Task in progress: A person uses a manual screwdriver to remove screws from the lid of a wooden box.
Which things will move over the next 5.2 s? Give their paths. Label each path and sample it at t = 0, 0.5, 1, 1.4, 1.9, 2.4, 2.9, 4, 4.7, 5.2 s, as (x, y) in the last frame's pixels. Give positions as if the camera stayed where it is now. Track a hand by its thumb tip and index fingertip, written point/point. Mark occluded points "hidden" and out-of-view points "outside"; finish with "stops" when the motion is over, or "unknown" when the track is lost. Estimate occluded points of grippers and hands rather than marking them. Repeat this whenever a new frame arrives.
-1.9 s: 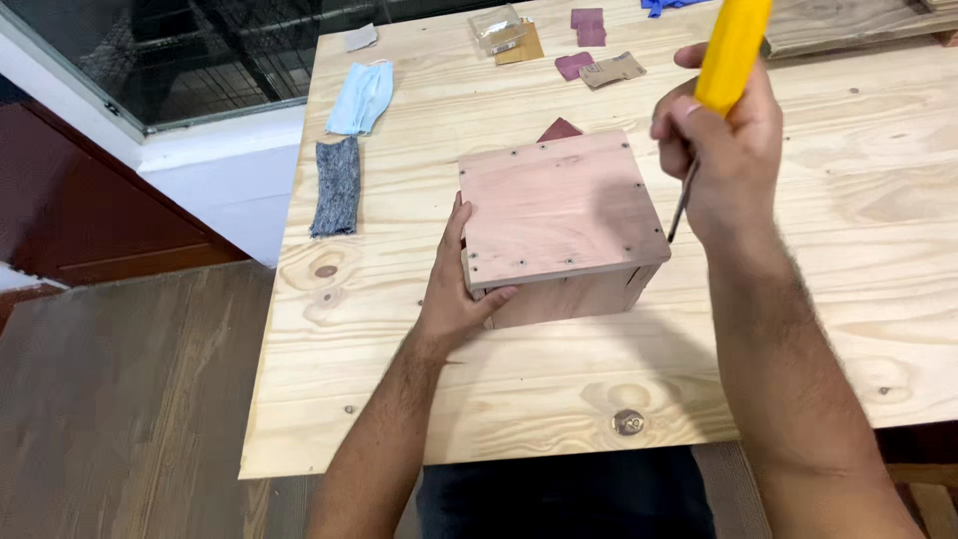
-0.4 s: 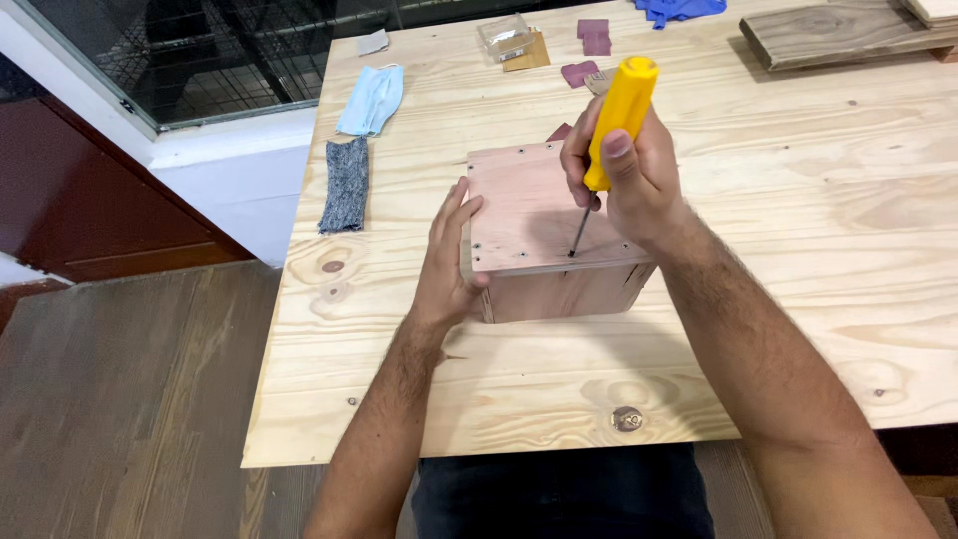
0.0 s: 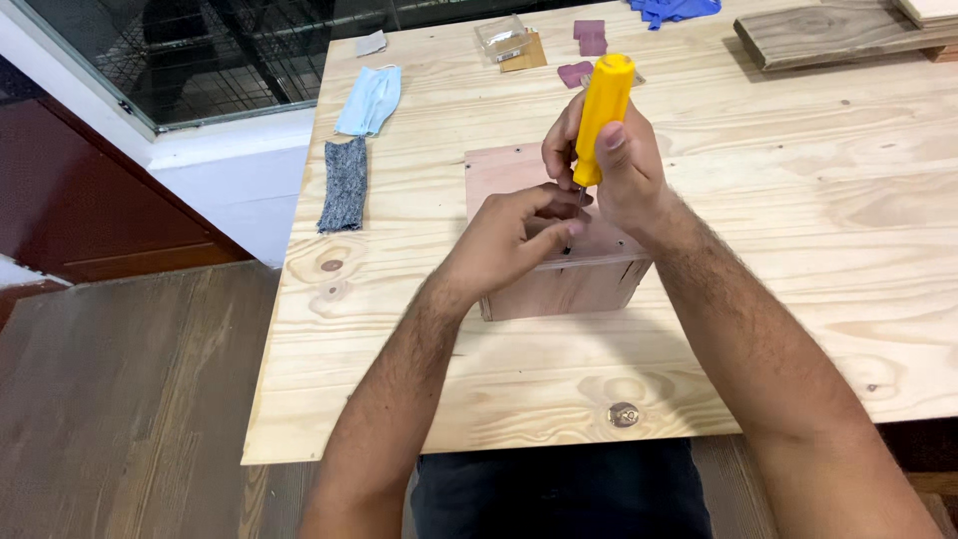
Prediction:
yellow-handled screwdriver: (590, 162) (580, 172) (580, 180) (582, 161) (574, 166) (586, 161) (578, 163) (591, 164) stops
left hand: (578, 227)/(585, 207) (583, 220)/(593, 228) (575, 210)/(595, 201) (577, 218)/(589, 217) (582, 222)/(563, 225) (575, 218)/(587, 215) (586, 220)/(577, 223) (580, 224)/(591, 221) (590, 225)/(577, 221) (571, 248)/(576, 239)
right hand: (612, 129)/(571, 138) (556, 143)/(556, 128) (580, 21)/(599, 108) (544, 91)/(600, 75) (546, 126)/(554, 80) (561, 106)/(569, 76) (575, 105)/(549, 81) (576, 141)/(567, 60) (589, 113)/(574, 78) (582, 126)/(589, 37)

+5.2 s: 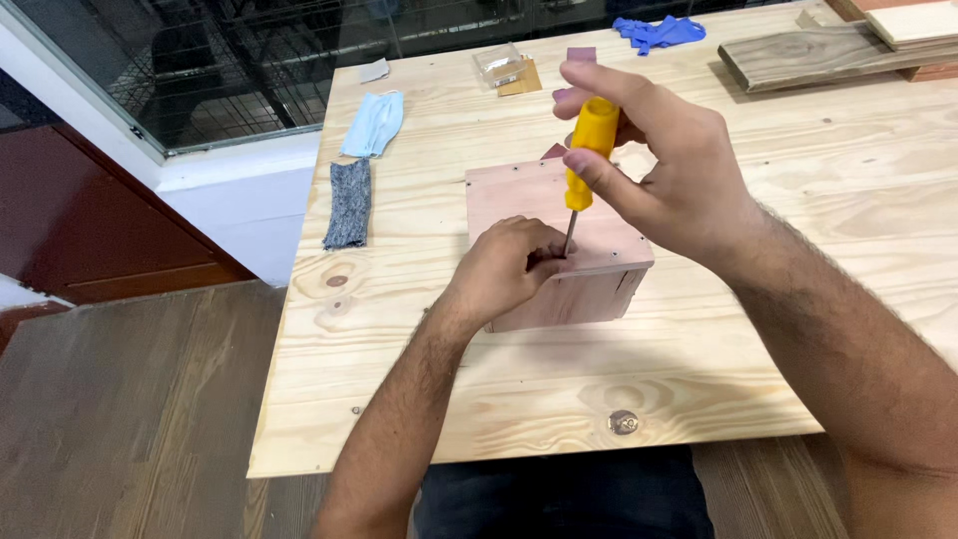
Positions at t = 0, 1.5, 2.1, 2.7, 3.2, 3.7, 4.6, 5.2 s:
yellow-handled screwdriver: (579, 186) (645, 174) (635, 180) (641, 192) (649, 199) (642, 183) (642, 169) (659, 179)
left hand: (566, 262)/(570, 254) (416, 226)/(412, 212) (633, 214)/(656, 218) (630, 221)/(641, 238) (630, 225)/(642, 237) (631, 222)/(637, 232) (636, 231)/(620, 237) (637, 238)/(624, 240)
right hand: (570, 149)/(573, 73) (665, 127)/(650, 102) (615, 135)/(608, 108) (636, 84)/(663, 141) (652, 95)/(685, 142) (648, 51)/(678, 123) (642, 49)/(621, 115) (666, 48)/(678, 125)

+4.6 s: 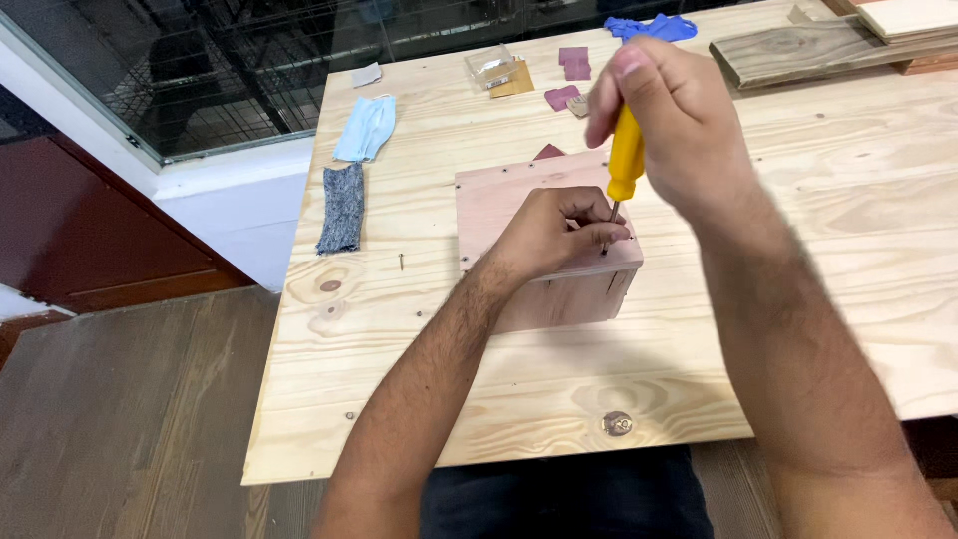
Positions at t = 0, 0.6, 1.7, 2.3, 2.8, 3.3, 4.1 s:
yellow-handled screwdriver: (624, 171) (642, 180) (623, 194) (615, 158) (631, 160) (621, 185) (638, 177)
right hand: (620, 50)/(602, 116) (644, 49)/(660, 125) (613, 63)/(658, 135) (614, 19)/(606, 102) (654, 30)/(630, 100) (649, 59)/(622, 139) (659, 49)/(664, 129)

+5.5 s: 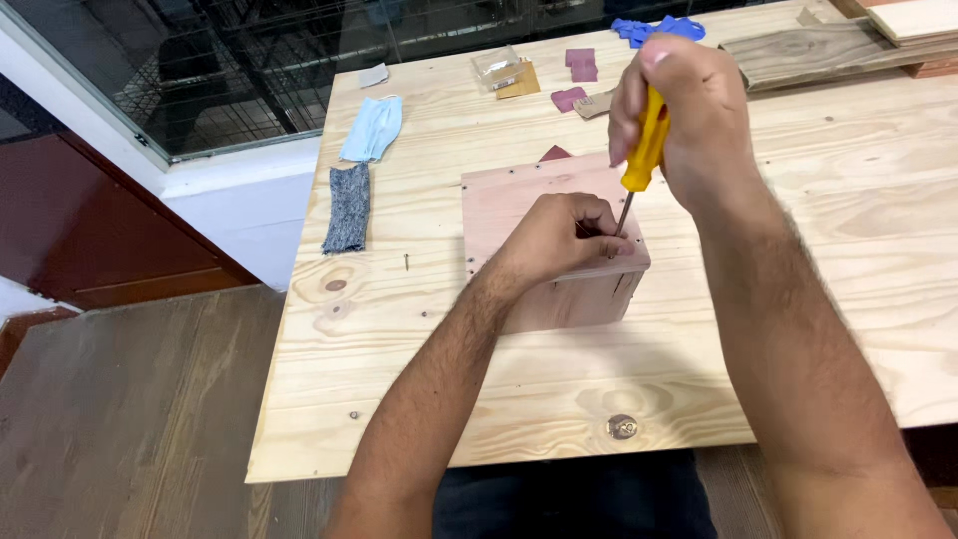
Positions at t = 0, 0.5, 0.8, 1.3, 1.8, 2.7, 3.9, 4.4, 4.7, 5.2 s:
yellow-handled screwdriver: (639, 168) (625, 158) (634, 198) (632, 168) (645, 172) (630, 201) (631, 194) (637, 159) (644, 190) (626, 157)
left hand: (627, 249)/(604, 249) (626, 230)/(628, 238) (631, 240)/(626, 247) (633, 237)/(611, 246) (632, 241)/(615, 247) (631, 247)/(601, 251) (631, 247)/(602, 252) (630, 243)/(605, 248) (632, 250)/(614, 248) (631, 244)/(601, 248)
right hand: (647, 67)/(641, 118) (629, 36)/(608, 94) (654, 66)/(674, 138) (642, 17)/(633, 112) (693, 23)/(659, 123) (639, 69)/(665, 145) (644, 55)/(657, 143) (653, 3)/(637, 97) (695, 44)/(694, 132) (619, 4)/(601, 103)

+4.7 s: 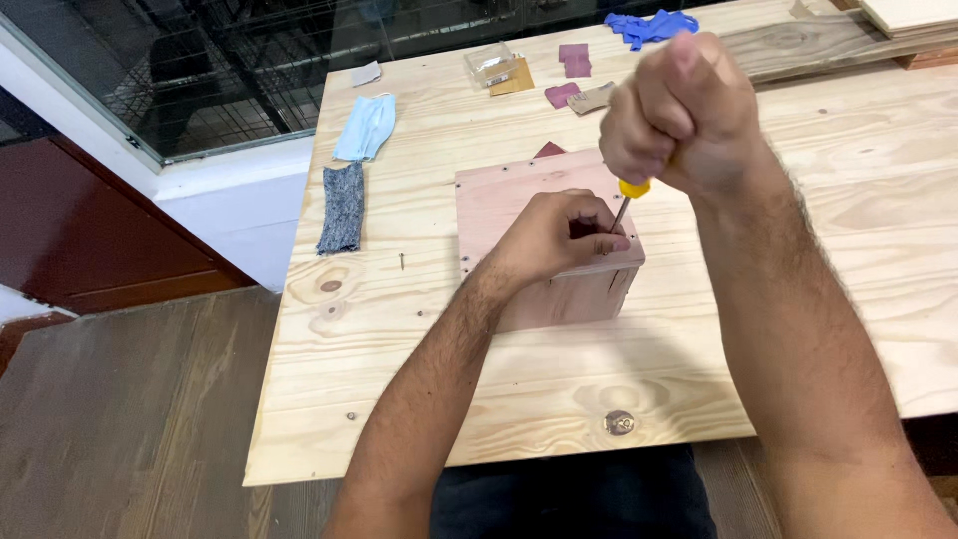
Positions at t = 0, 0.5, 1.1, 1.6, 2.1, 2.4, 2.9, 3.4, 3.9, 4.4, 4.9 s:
yellow-handled screwdriver: (635, 186) (617, 153) (630, 186) (627, 148) (633, 163) (646, 152) (638, 170) (632, 160) (628, 160) (634, 157) (632, 147)
left hand: (625, 245)/(608, 244) (625, 239)/(594, 244) (619, 219)/(628, 216) (621, 209)/(631, 208) (625, 220)/(627, 215) (618, 220)/(636, 218) (626, 229)/(624, 224) (627, 226)/(626, 228) (626, 222)/(626, 227) (616, 245)/(618, 235) (608, 253)/(595, 252)
right hand: (683, 38)/(685, 126) outside/(592, 98) (631, 56)/(673, 122) outside/(617, 79) (614, 21)/(662, 99) (670, 26)/(662, 63) (650, 111)/(628, 94) (623, 95)/(618, 67) (623, 119)/(607, 50) (637, 118)/(619, 25) (630, 124)/(645, 15)

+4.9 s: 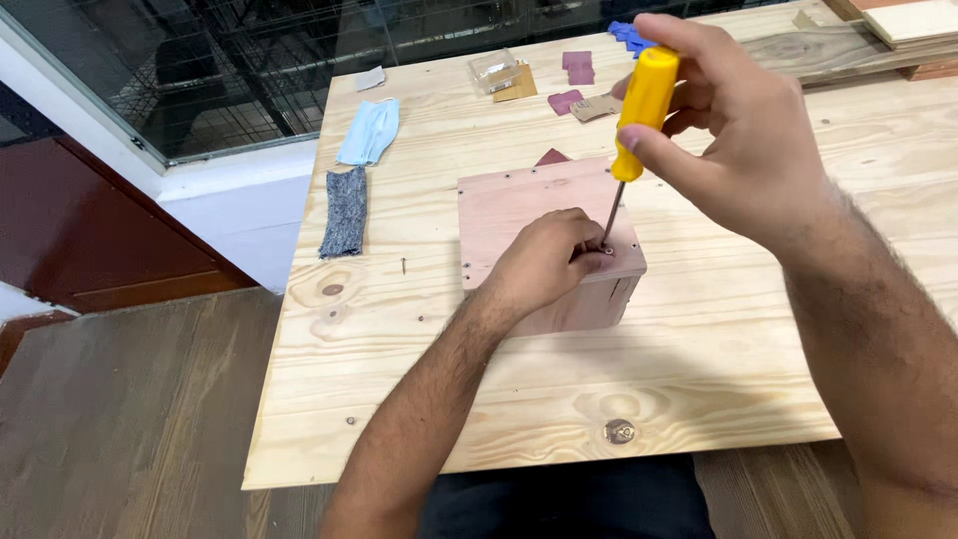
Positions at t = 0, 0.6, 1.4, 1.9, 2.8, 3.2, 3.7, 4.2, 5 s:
yellow-handled screwdriver: (630, 156) (682, 151) (516, 195) (511, 201) (487, 205) (495, 216) (483, 235) (483, 226) (475, 201)
small dark screw: (603, 249) hidden hidden hidden (356, 287) stops
left hand: (606, 259)/(594, 258) (522, 199)/(504, 212) (395, 266)/(389, 265) (398, 249)/(404, 242) (497, 215)/(528, 197) (500, 225)/(537, 206) (491, 233)/(528, 229) (480, 229)/(538, 251) (479, 212)/(524, 203)
right hand: (628, 133)/(643, 27) (715, 102)/(755, 14) (521, 169)/(536, 94) (515, 175)/(523, 101) (476, 76)/(499, 154) (475, 94)/(527, 154) (442, 129)/(497, 179) (424, 121)/(491, 173) (451, 60)/(457, 149)

